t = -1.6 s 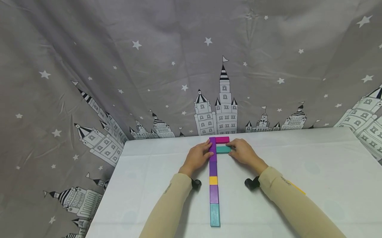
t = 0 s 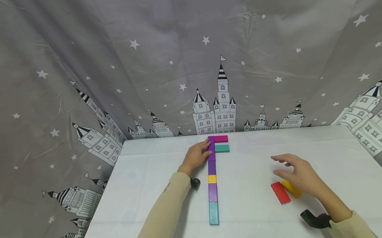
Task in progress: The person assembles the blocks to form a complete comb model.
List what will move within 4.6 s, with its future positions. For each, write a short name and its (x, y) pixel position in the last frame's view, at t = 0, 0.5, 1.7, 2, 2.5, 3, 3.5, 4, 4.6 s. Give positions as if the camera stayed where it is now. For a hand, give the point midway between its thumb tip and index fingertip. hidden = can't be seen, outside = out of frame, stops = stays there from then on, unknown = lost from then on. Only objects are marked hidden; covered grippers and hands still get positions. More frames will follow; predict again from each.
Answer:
red rectangular block: (281, 193) (281, 193) (274, 195) (273, 194) (265, 184) (256, 173) (251, 167) (244, 163) (236, 161)
right hand: (264, 165) (273, 187) (272, 198) (272, 199) (264, 186) (256, 174) (249, 168) (243, 164) (234, 162)

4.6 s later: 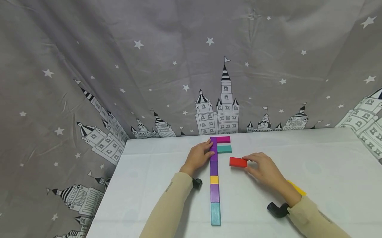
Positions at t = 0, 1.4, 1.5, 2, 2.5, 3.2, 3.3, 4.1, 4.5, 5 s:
red rectangular block: (238, 162) (227, 159) stops
right hand: (237, 163) (225, 158) (224, 158) (224, 157) (224, 158) (232, 153) (235, 152) (268, 162) (280, 172) (285, 184)

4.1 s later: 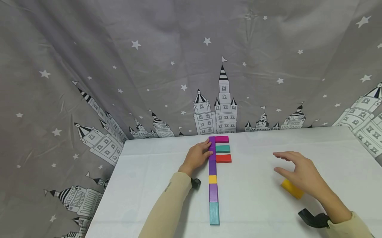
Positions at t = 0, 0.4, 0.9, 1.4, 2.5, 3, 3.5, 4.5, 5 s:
long yellow block: (292, 189) (292, 189) (292, 189) (292, 189) (292, 189) (288, 184) (275, 179) (249, 175) (238, 173)
right hand: (266, 161) (278, 171) (283, 183) (285, 189) (289, 192) (285, 187) (271, 182) (245, 175) (235, 172)

